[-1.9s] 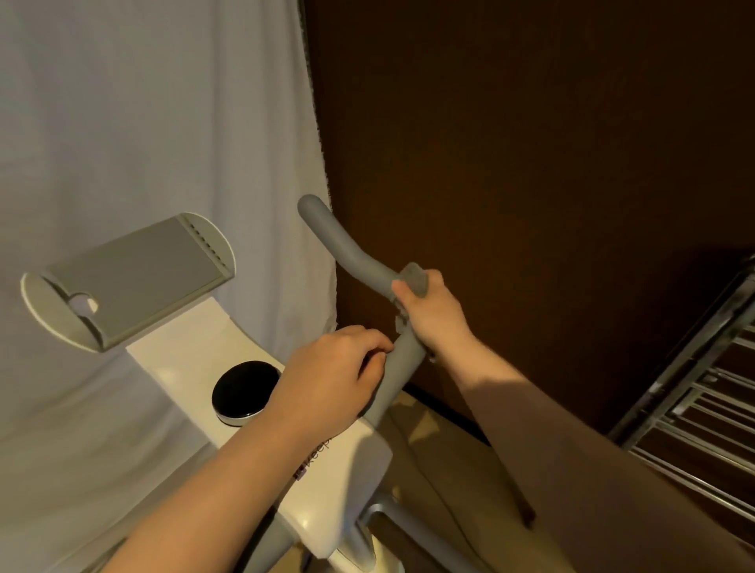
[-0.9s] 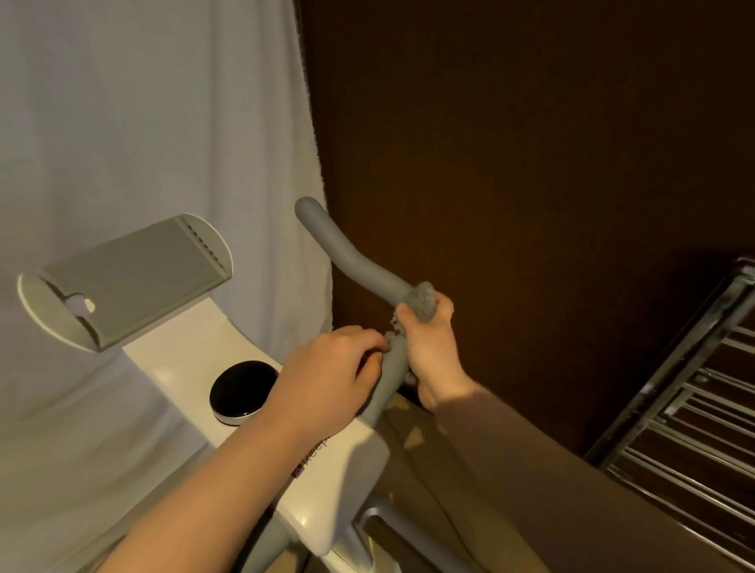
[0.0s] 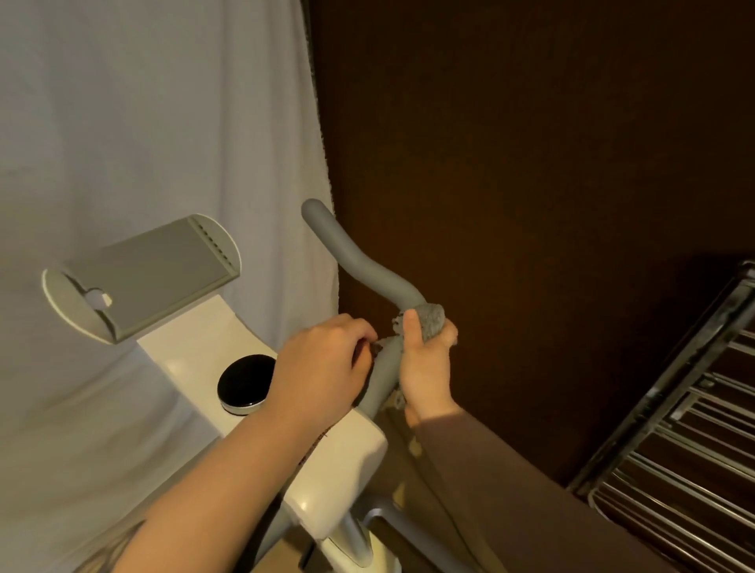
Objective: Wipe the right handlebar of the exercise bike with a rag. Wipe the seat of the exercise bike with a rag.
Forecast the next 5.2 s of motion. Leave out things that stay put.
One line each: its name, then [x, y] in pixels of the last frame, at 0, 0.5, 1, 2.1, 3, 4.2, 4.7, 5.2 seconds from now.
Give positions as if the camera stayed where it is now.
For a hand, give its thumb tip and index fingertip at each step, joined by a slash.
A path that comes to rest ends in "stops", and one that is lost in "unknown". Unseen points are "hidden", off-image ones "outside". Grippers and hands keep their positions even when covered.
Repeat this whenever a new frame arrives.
grey rag: [427, 321] [378, 334] [371, 340] [373, 341] [287, 413] outside hidden hidden
left hand: [371, 344]/[382, 338] [309, 368]/[327, 364] [312, 365]/[327, 361] [309, 364]/[323, 358] [239, 456]/[245, 397] outside unknown
right hand: [408, 311]/[435, 307] [354, 349]/[359, 300] [352, 340]/[346, 327] [364, 343]/[356, 321] [280, 446]/[270, 403] outside unknown

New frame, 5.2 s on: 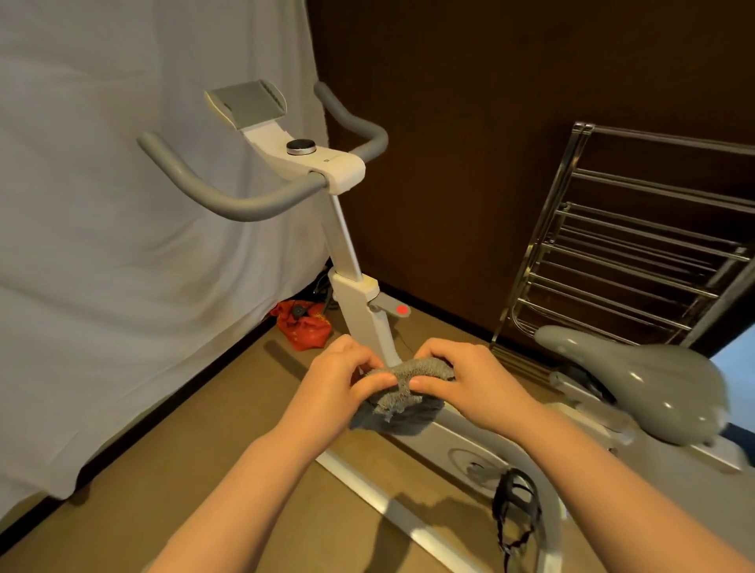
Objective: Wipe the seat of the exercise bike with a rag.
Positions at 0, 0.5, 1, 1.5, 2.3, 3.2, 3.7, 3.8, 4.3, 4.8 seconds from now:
grey rag: [409, 390] [502, 503] outside outside outside [731, 395] [690, 365] [704, 367] [692, 360] [694, 371]
left hand: [394, 376]/[386, 375] [447, 452]/[455, 444] [617, 525]/[623, 524] outside [738, 440]/[734, 442] [720, 409]/[720, 395] [725, 405]/[723, 387] [727, 404]/[729, 388] [720, 402]/[713, 391] [733, 400]/[707, 387]
right hand: [406, 381]/[416, 374] [507, 481]/[515, 478] [719, 572]/[725, 572] outside outside [734, 399]/[703, 387] [702, 372]/[677, 364] [718, 384]/[690, 376] [723, 370]/[677, 367] [719, 374]/[668, 366]

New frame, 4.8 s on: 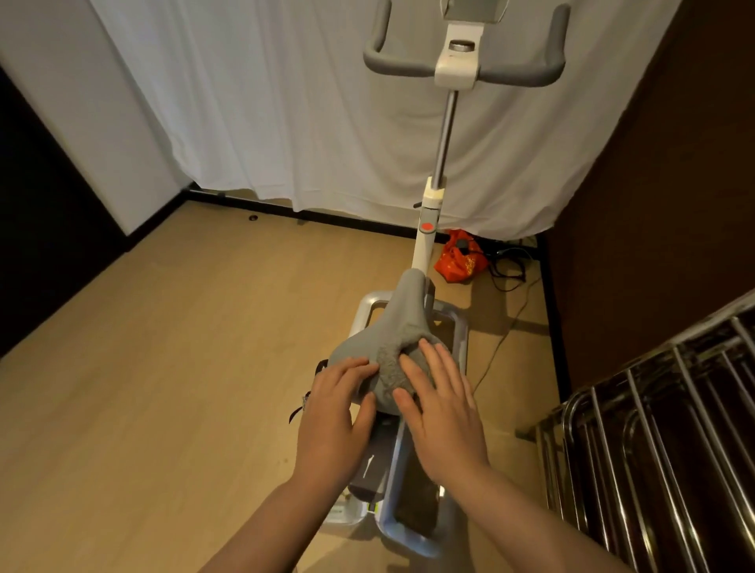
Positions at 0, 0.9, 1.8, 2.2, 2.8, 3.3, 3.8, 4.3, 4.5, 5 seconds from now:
grey rag: [401, 366] [406, 350] [412, 380] [411, 373] [413, 352] [420, 333] [420, 323] [412, 317] [399, 318] [399, 306]
left hand: [374, 395]/[379, 368] [355, 369]/[370, 363] [348, 361]/[363, 360] [390, 367]/[400, 355] [391, 368]/[402, 357] [387, 349]/[404, 346] [394, 340]/[404, 337] [387, 335]/[396, 333] [382, 326]/[393, 326] [374, 332]/[390, 322]
right hand: [401, 381]/[402, 350] [409, 359]/[423, 334] [417, 360]/[452, 351] [399, 372]/[431, 348] [410, 365]/[423, 332] [419, 326]/[432, 307] [414, 329]/[427, 303] [402, 307]/[427, 280] [403, 279]/[426, 263] [395, 288]/[419, 265]

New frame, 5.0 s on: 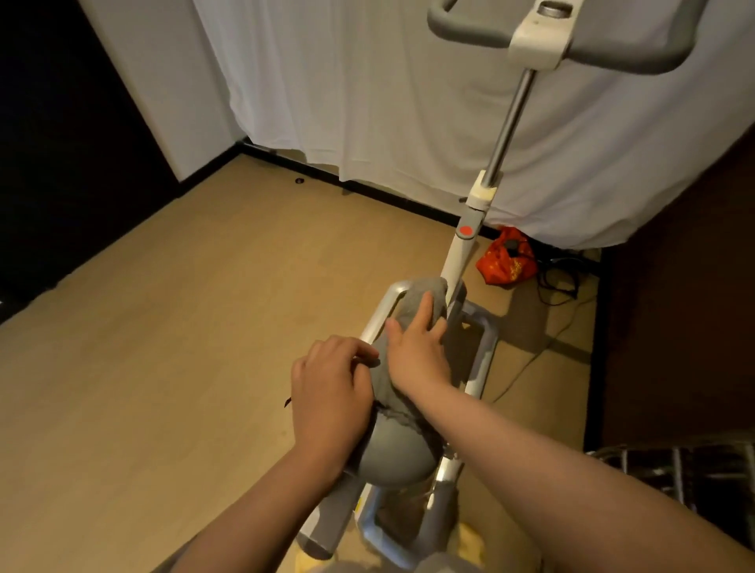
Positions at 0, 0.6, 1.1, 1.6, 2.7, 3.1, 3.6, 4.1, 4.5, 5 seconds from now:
grey rag: [399, 337] [411, 426] [404, 410] [400, 379] [400, 378] [392, 318] [383, 394] [340, 429] [327, 434] [342, 442]
left hand: [356, 369]/[376, 362] [373, 373]/[395, 374] [363, 374]/[391, 373] [360, 350]/[384, 347] [365, 358]/[387, 353] [332, 363]/[356, 344] [315, 409]/[286, 400] [325, 449]/[308, 412] [285, 433]/[294, 416] [266, 422]/[281, 412]
right hand: [397, 315]/[433, 291] [430, 383]/[420, 375] [398, 418]/[414, 379] [392, 355]/[408, 316] [405, 348]/[440, 325] [378, 322]/[371, 317] [360, 357]/[342, 347] [333, 421]/[299, 393] [304, 397]/[290, 389] [282, 412]/[289, 412]

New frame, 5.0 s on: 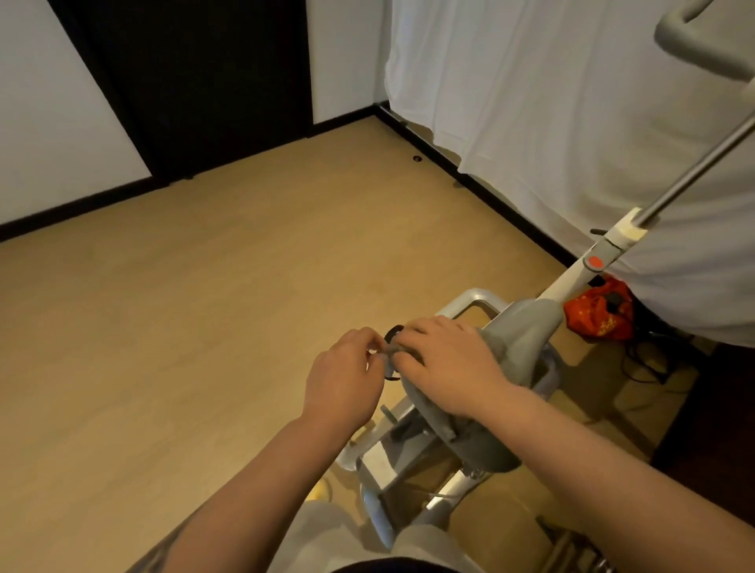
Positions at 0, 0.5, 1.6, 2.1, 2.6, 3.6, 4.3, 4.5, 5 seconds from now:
grey rag: [434, 399] [432, 379] [488, 417] [491, 386] [510, 376] [484, 419] [495, 412] [494, 413] [487, 418]
left hand: [374, 351]/[388, 349] [411, 324]/[414, 329] [473, 343]/[490, 347] [472, 347]/[491, 350] [480, 333]/[494, 338] [498, 359]/[526, 357] [492, 353]/[523, 354] stops
right hand: [392, 349]/[392, 352] [424, 342]/[420, 323] [510, 393]/[534, 388] [509, 360]/[549, 361] [509, 360]/[548, 363] [531, 423]/[557, 443] [546, 409]/[543, 414] [541, 413]/[549, 416] [516, 437]/[540, 456]

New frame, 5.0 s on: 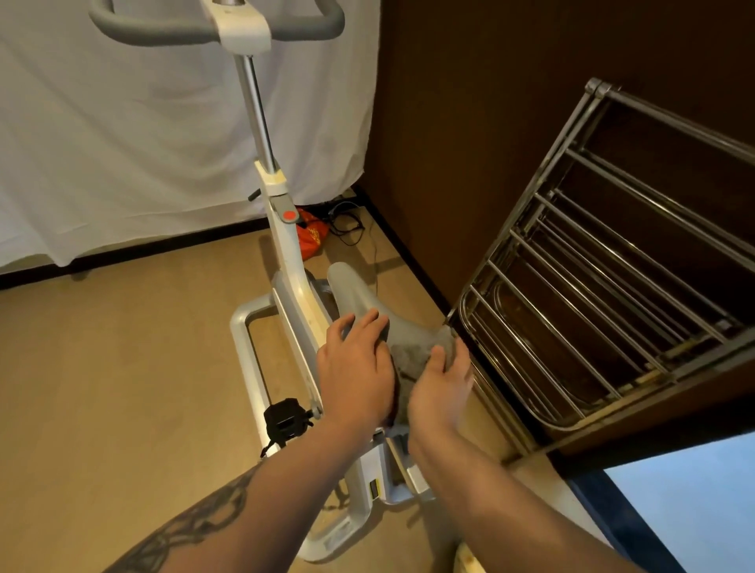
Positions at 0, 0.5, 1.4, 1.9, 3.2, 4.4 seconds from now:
grey rag: [416, 360] [424, 362] [391, 353] [366, 331] [371, 352] [396, 416]
left hand: [377, 334]/[384, 309] [378, 335]/[384, 312] [355, 338]/[354, 316] [349, 338]/[351, 318] [321, 369]/[334, 354] [305, 427]/[340, 390]
right hand: [440, 344]/[449, 333] [446, 330]/[437, 334] [373, 306]/[387, 311] [358, 299]/[367, 292] [331, 338]/[334, 356] [342, 412]/[323, 418]

